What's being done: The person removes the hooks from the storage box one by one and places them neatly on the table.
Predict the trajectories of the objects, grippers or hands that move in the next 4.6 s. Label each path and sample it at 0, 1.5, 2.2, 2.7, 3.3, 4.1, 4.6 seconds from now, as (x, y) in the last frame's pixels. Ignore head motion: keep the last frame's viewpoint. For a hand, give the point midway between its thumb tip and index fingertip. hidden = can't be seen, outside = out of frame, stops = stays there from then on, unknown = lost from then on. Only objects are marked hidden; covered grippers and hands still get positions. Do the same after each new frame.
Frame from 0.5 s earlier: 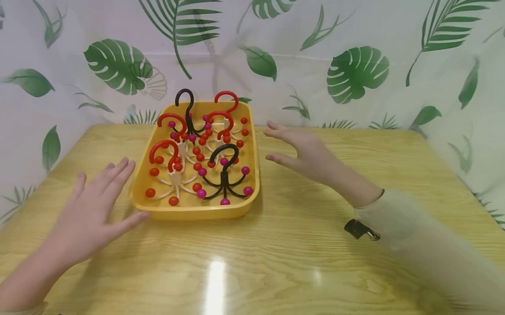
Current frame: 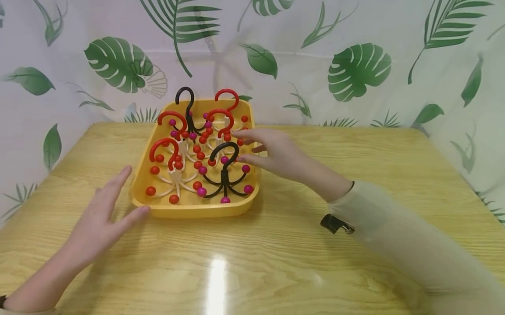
black multi-prong hook with magenta balls: (225, 174) (224, 170) (225, 152) (244, 137) (274, 121) (282, 121) (279, 125)
right hand: (244, 148) (236, 147) (236, 125) (258, 106) (286, 92) (293, 99) (290, 104)

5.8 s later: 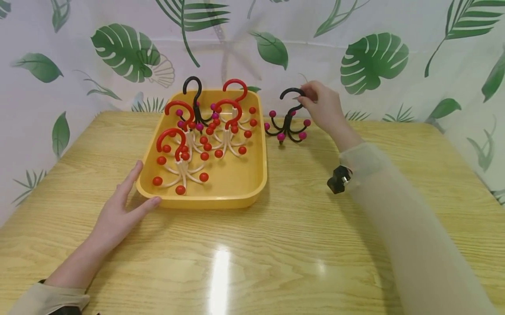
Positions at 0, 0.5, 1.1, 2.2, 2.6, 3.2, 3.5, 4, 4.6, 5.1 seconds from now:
white multi-prong hook with red top and balls: (228, 134) (228, 134) (228, 134) (228, 134) (228, 134) (229, 136) (229, 135) (229, 128) (244, 120) (269, 120)
right hand: (304, 100) (302, 96) (274, 90) (243, 112) (243, 113) (243, 113) (243, 111) (244, 102) (257, 88) (281, 86)

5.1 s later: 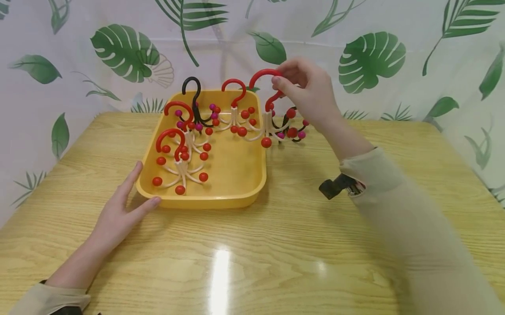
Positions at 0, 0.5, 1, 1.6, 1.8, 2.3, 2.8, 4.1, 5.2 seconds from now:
white multi-prong hook with red top and balls: (267, 117) (296, 121) (325, 121) (333, 120) (332, 121) (328, 124) stops
right hand: (280, 84) (308, 88) (336, 85) (344, 89) (342, 91) (339, 95) (339, 97) (344, 91) (250, 98)

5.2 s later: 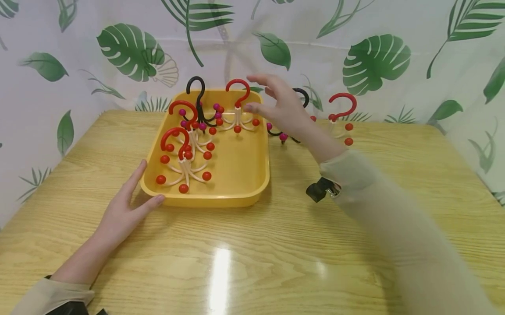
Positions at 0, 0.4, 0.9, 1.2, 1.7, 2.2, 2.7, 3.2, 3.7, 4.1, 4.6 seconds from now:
white multi-prong hook with red top and balls: (185, 165) (185, 165) (185, 165) (185, 165) (186, 165) (183, 158) (203, 145) (244, 136) (278, 130) (294, 131) (298, 139)
right hand: (254, 99) (223, 120) (200, 138) (192, 138) (194, 139) (194, 131) (215, 114) (257, 104) (292, 98) (308, 99) (313, 110)

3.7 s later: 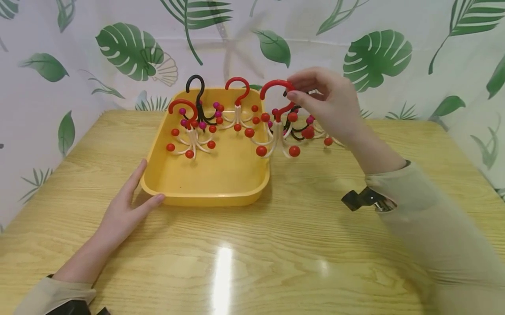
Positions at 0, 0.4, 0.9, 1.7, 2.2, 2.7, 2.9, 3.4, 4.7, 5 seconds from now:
white multi-prong hook with red top and balls: (278, 128) (294, 129) (299, 137) (294, 144) (290, 144) (289, 145) (289, 145) (289, 144) (295, 133) (295, 133)
right hand: (292, 95) (308, 96) (313, 107) (307, 116) (304, 119) (305, 120) (306, 121) (308, 122) (234, 79) (210, 88)

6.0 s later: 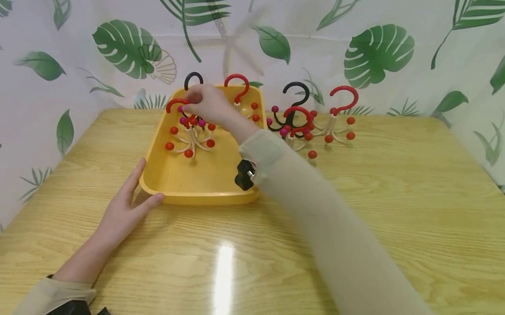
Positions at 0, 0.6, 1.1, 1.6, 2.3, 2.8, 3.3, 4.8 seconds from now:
white multi-prong hook with red top and balls: (192, 132) (194, 124) (205, 128) (236, 133) (300, 142) (341, 140) (348, 142) (341, 149)
right hand: (198, 111) (199, 100) (211, 97) (246, 96) (314, 103) (355, 102) (358, 111) (356, 122)

